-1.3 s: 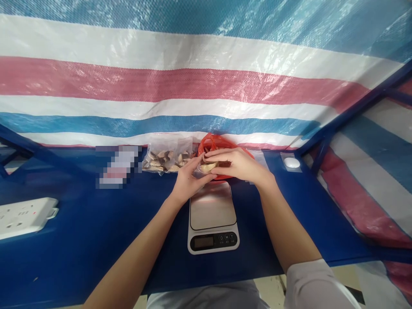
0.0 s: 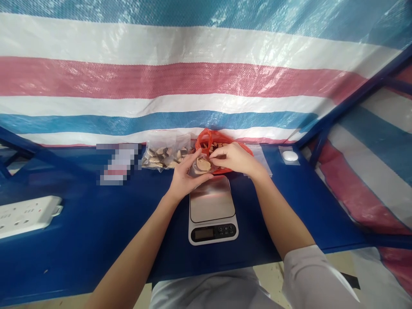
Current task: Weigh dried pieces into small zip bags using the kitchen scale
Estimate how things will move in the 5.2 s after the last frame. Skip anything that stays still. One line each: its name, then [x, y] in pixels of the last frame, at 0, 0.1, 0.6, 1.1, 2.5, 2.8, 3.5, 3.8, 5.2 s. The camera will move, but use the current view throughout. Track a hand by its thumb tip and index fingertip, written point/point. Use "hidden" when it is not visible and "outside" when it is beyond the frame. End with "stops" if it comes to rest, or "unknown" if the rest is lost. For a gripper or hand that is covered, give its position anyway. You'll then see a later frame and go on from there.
left hand: [213, 177]/[204, 149] [214, 178]/[204, 148] [211, 173]/[205, 154] [209, 173]/[206, 154] [204, 166]/[198, 149] [204, 166]/[199, 150] [205, 166]/[199, 151] [205, 167]/[200, 151] [207, 171]/[201, 150]
right hand: [214, 160]/[209, 166] [213, 159]/[210, 164] [209, 158]/[204, 160] [205, 170]/[202, 175] [209, 151]/[206, 148] [211, 149]/[208, 149] [217, 157]/[212, 156] [218, 155]/[213, 154] unknown

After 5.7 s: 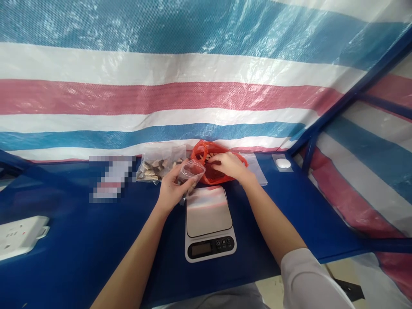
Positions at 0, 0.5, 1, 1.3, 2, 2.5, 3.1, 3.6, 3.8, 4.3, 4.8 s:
clear zip bag with dried slices: [191, 174] [189, 175] [189, 175] [189, 175] [197, 177] [194, 180] [207, 188] [215, 197] [216, 197] [214, 193] [214, 193]
left hand: [196, 177]/[192, 163] [195, 177]/[191, 164] [195, 177]/[191, 165] [195, 177]/[192, 166] [203, 183]/[198, 164] [203, 185]/[198, 163] [210, 196]/[206, 170] [205, 209]/[204, 188] [206, 208]/[205, 188] [182, 203]/[183, 189] [182, 205]/[183, 188]
right hand: [214, 164]/[207, 163] [197, 165]/[194, 163] [202, 162]/[202, 163] [205, 162]/[203, 161] [209, 166]/[203, 169] [199, 177]/[195, 184] [217, 187]/[214, 186] [239, 193]/[236, 192] [236, 195]/[234, 194] [245, 191]/[242, 188] [241, 197]/[238, 186]

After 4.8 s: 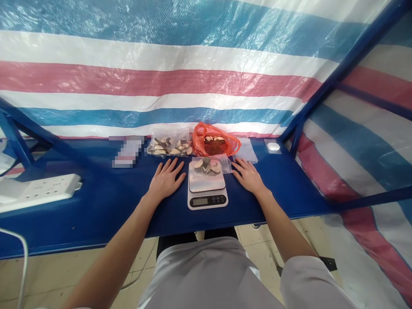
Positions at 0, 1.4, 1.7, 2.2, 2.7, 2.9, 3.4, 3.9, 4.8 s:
left hand: [184, 174]/[185, 162] [183, 170]/[184, 162] [195, 166]/[198, 159] [201, 171]/[204, 163] [209, 156]/[210, 151] [214, 148]/[215, 146] [212, 146]/[209, 148] [204, 143]/[201, 146] [200, 148]/[200, 151]
right hand: [233, 171]/[231, 163] [236, 166]/[232, 161] [230, 164]/[228, 160] [223, 168]/[223, 164] [221, 159]/[216, 155] [220, 152]/[214, 150] [223, 146]/[221, 140] [219, 143]/[217, 146] [218, 146]/[218, 149]

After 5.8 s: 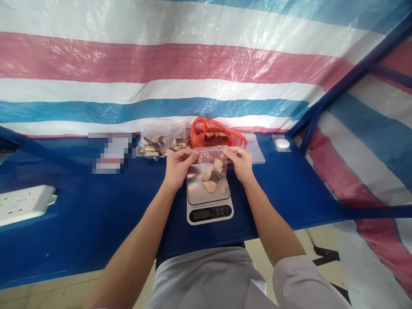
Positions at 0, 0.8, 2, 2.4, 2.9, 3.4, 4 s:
left hand: [199, 154]/[198, 157] [201, 154]/[200, 158] [204, 157]/[202, 157] [206, 158]/[204, 157] [205, 157]/[204, 155] [210, 159]/[208, 157] [211, 157]/[209, 158]
right hand: [223, 149]/[224, 151] [220, 151]/[221, 153] [217, 154]/[218, 155] [217, 155]/[217, 156] [215, 155]/[216, 155] [214, 156]/[214, 156] [214, 156]/[215, 159]

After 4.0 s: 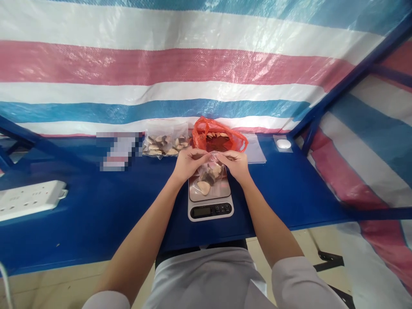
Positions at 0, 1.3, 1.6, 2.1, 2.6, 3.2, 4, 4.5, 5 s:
clear zip bag with dried slices: [208, 174] [208, 177] [209, 174] [210, 175] [209, 176] [208, 176] [202, 161] [166, 137] [166, 138]
left hand: [211, 156]/[210, 157] [212, 158]/[211, 159] [209, 157]/[207, 156] [207, 157]/[205, 157] [210, 158]/[208, 157] [208, 156]/[207, 155] [191, 143]/[192, 147] [147, 123]/[153, 128] [155, 149]/[161, 141]
right hand: [214, 155]/[216, 158] [214, 157]/[213, 157] [216, 155]/[215, 157] [215, 154]/[216, 156] [214, 156]/[213, 158] [214, 156]/[212, 157] [214, 153]/[212, 146] [177, 128]/[178, 128] [176, 127]/[178, 120]

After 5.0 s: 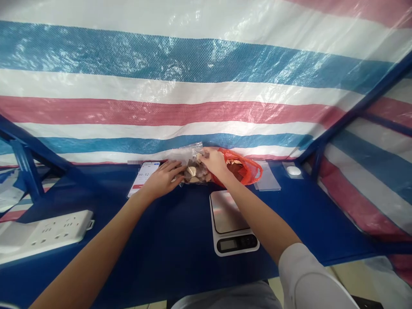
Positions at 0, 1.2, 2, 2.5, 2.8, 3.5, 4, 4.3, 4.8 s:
left hand: [183, 176]/[187, 168] [189, 176]/[190, 168] [206, 198]/[204, 186] stops
right hand: [200, 156]/[201, 149] [200, 172]/[196, 164] [262, 188]/[258, 180] [259, 189]/[256, 181] [260, 190]/[256, 182] [260, 189]/[256, 182] [258, 186]/[255, 181] [260, 183]/[256, 182] [278, 173]/[274, 173]

